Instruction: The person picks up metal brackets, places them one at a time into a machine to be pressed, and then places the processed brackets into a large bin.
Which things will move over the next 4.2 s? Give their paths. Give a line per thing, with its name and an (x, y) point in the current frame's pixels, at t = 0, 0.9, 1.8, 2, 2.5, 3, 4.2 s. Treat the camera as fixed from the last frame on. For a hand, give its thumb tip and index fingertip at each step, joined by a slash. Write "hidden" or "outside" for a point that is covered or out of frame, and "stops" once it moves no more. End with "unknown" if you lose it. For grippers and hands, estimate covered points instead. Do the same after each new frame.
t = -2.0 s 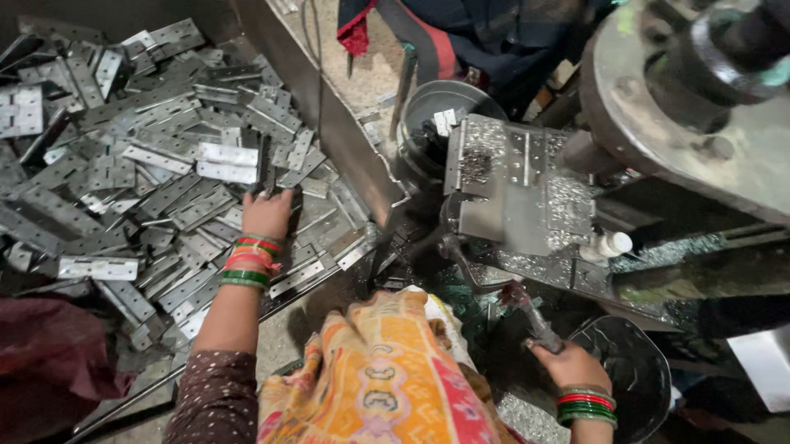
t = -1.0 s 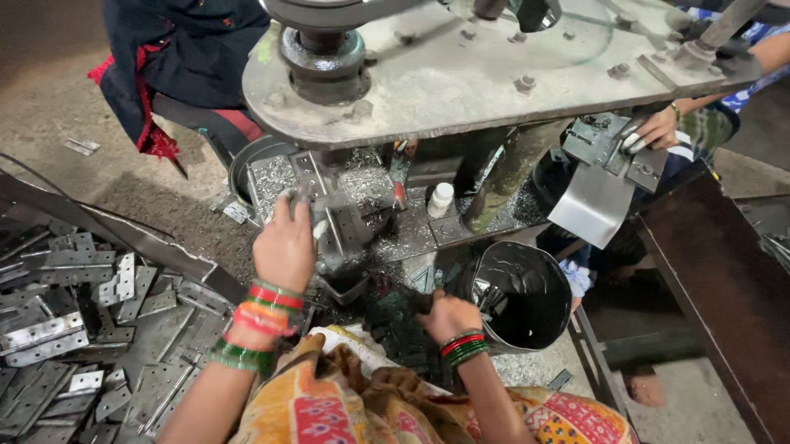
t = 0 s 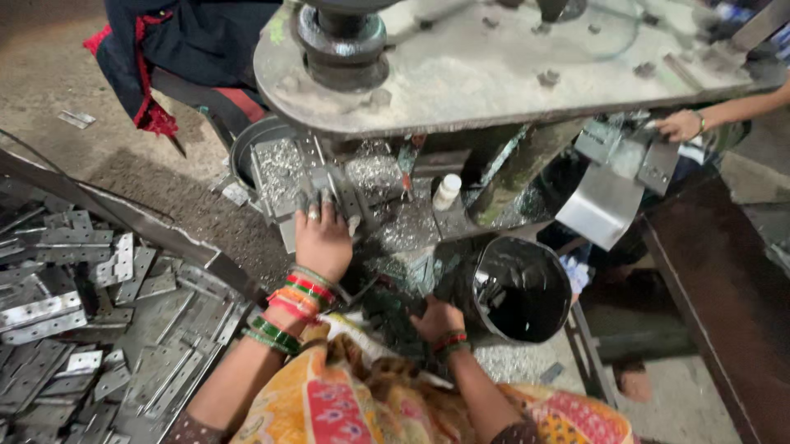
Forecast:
metal machine lever handle: (401, 305) (407, 288) (408, 286) (406, 304) (410, 289) stops
perforated steel hinge bracket: (326, 195) (327, 186) (324, 176) (323, 178) (322, 165) (323, 166) hidden
left hand: (349, 231)/(334, 221) (341, 217)/(338, 224) (335, 202)/(332, 209) (333, 204)/(331, 215) (331, 200)/(329, 206) (337, 208)/(333, 210) (357, 254)/(339, 246)
right hand: (408, 317)/(424, 306) (419, 310)/(439, 306) (423, 309)/(442, 304) (410, 315)/(433, 308) (423, 313)/(442, 310) (422, 318)/(443, 315) (425, 313)/(444, 306)

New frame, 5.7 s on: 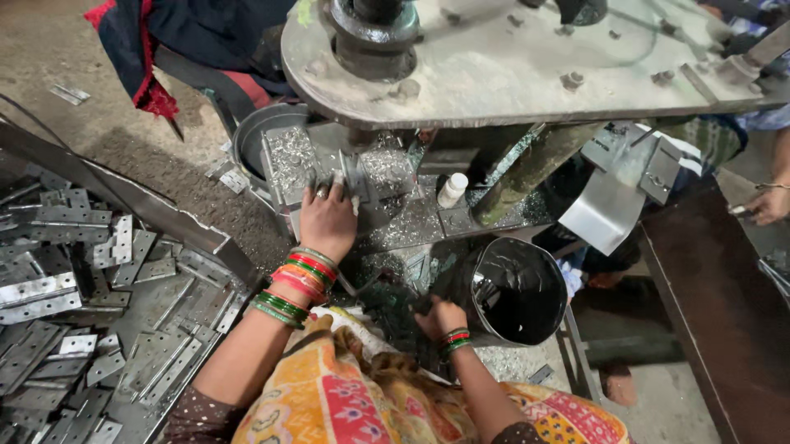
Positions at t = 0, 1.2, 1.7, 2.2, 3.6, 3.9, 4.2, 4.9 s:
metal machine lever handle: (405, 298) (408, 296) (430, 274) (431, 276) (417, 281) stops
perforated steel hinge bracket: (341, 180) (331, 151) (336, 147) (336, 147) hidden hidden hidden hidden
perforated steel hinge bracket: hidden hidden hidden (106, 272) (358, 204) (361, 199) (351, 215) (346, 186)
left hand: (355, 201)/(344, 204) (342, 194)/(341, 201) (325, 237)/(315, 219) (137, 294)/(132, 287) (367, 259)/(374, 229) (352, 253)/(364, 229) (351, 260)/(341, 243) (365, 220)/(350, 201)
right hand: (415, 312)/(431, 300) (421, 311)/(440, 315) (436, 298)/(453, 291) (437, 298)/(463, 294) (433, 308)/(449, 303) stops

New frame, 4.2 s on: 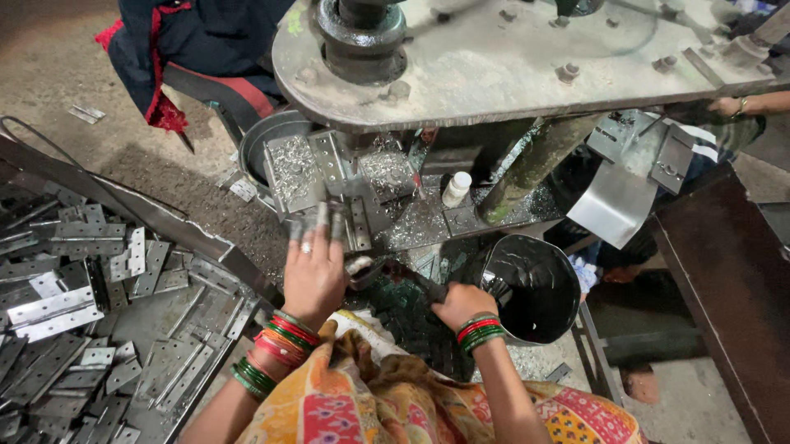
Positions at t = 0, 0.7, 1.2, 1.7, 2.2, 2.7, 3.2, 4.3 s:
metal machine lever handle: (417, 281) (417, 280) (418, 299) (417, 282) (419, 299) (417, 304) (415, 292) (416, 284)
perforated steel hinge bracket: (347, 220) (342, 191) (342, 191) (340, 181) (337, 175) (330, 170) (330, 159) hidden
left hand: (349, 264)/(338, 247) (362, 224)/(347, 206) (358, 227)/(347, 205) (358, 206)/(346, 206) (353, 208)/(345, 209) (342, 204)/(341, 203) (341, 203)/(339, 204) (360, 244)/(359, 231)
right hand: (434, 307)/(452, 302) (435, 308)/(454, 303) (422, 315)/(441, 303) (435, 307)/(452, 303) (421, 312)/(439, 303) (420, 319)/(439, 313) (430, 315)/(446, 310) (432, 309)/(451, 304)

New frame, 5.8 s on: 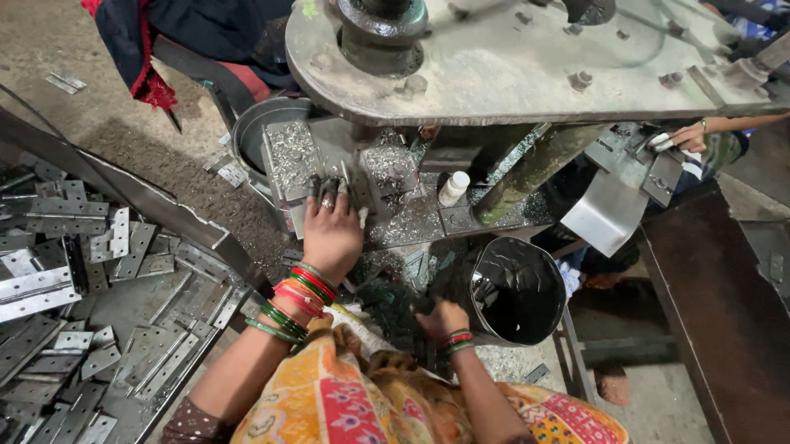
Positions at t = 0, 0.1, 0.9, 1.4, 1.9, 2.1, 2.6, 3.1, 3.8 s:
metal machine lever handle: (405, 297) (408, 301) (406, 298) (409, 298) (410, 277) (404, 296) (410, 278) (413, 283) (430, 274)
perforated steel hinge bracket: (342, 189) (342, 186) (337, 175) (335, 164) (335, 163) (333, 162) (330, 153) (326, 146) (326, 146)
left hand: (359, 218)/(348, 215) (361, 219)/(351, 216) (352, 200)/(344, 201) (343, 196)/(339, 202) (345, 200)/(342, 208) (344, 203)/(341, 209) (339, 194)/(337, 198) (341, 211)/(340, 212) (148, 267)/(133, 260)
right hand: (413, 316)/(434, 317) (410, 314)/(431, 303) (413, 313)/(432, 300) (421, 317)/(438, 315) (428, 302)/(443, 299) (411, 317)/(436, 320) (426, 308)/(444, 303) (417, 302)/(435, 305) (435, 298)/(460, 294)

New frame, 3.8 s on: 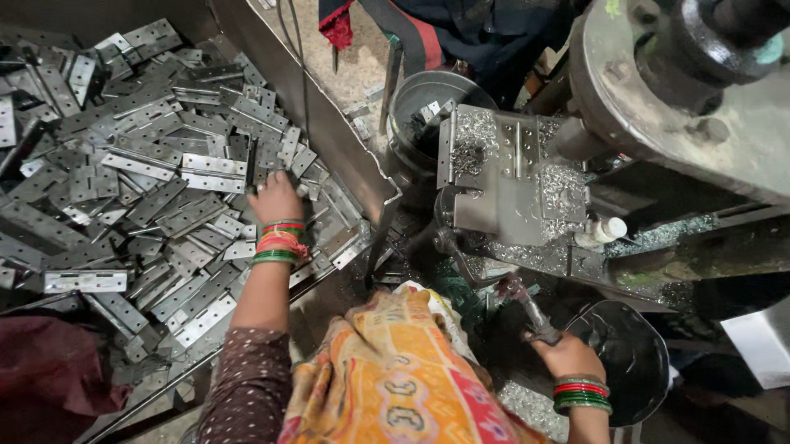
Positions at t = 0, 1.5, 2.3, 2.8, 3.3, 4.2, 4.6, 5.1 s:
metal machine lever handle: (530, 310) (518, 314) (520, 314) (523, 315) (525, 318) (522, 317) (520, 314) (510, 311)
perforated steel hinge bracket: (274, 176) (452, 233) (500, 238) (528, 217) (539, 221) (546, 219) (511, 214) (505, 193)
left hand: (289, 186)/(281, 175) (415, 242)/(421, 205) (466, 279)/(481, 249) (500, 261)/(510, 251) (555, 284)/(555, 269) (557, 267)/(559, 255) (500, 253)/(499, 236) (498, 233)/(492, 224)
right hand: (528, 337)/(551, 344) (523, 344)/(540, 350) (525, 347)/(542, 351) (529, 348)/(547, 351) (524, 344)/(545, 352) (522, 343)/(544, 351) (526, 348)/(542, 351) (517, 346)/(533, 349)

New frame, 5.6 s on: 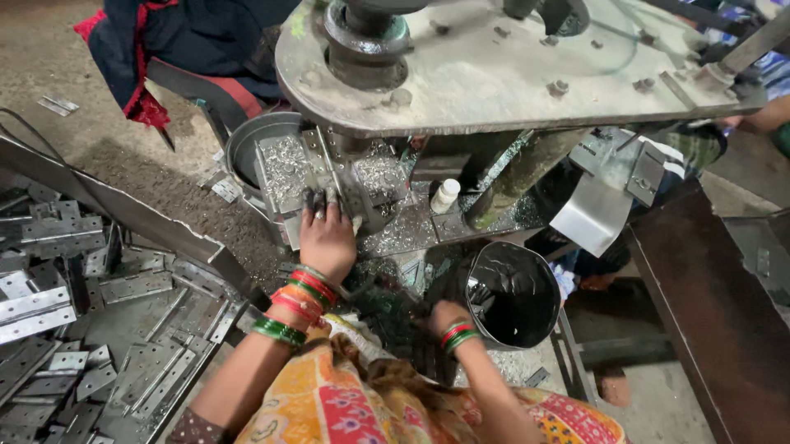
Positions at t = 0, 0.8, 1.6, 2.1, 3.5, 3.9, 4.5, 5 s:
metal machine lever handle: (409, 305) (409, 291) (406, 287) (406, 301) (409, 287) (408, 289) (406, 289) (402, 304)
perforated steel hinge bracket: (331, 191) (331, 180) (324, 163) (324, 161) hidden hidden hidden hidden
perforated steel hinge bracket: hidden hidden hidden hidden (350, 212) (340, 198) (337, 194) (334, 182)
left hand: (349, 223)/(341, 214) (341, 217)/(338, 212) (339, 197)/(335, 202) (335, 204)/(333, 203) (363, 249)/(355, 233) (352, 224)/(343, 212) (348, 219)/(341, 205) (345, 207)/(338, 203)

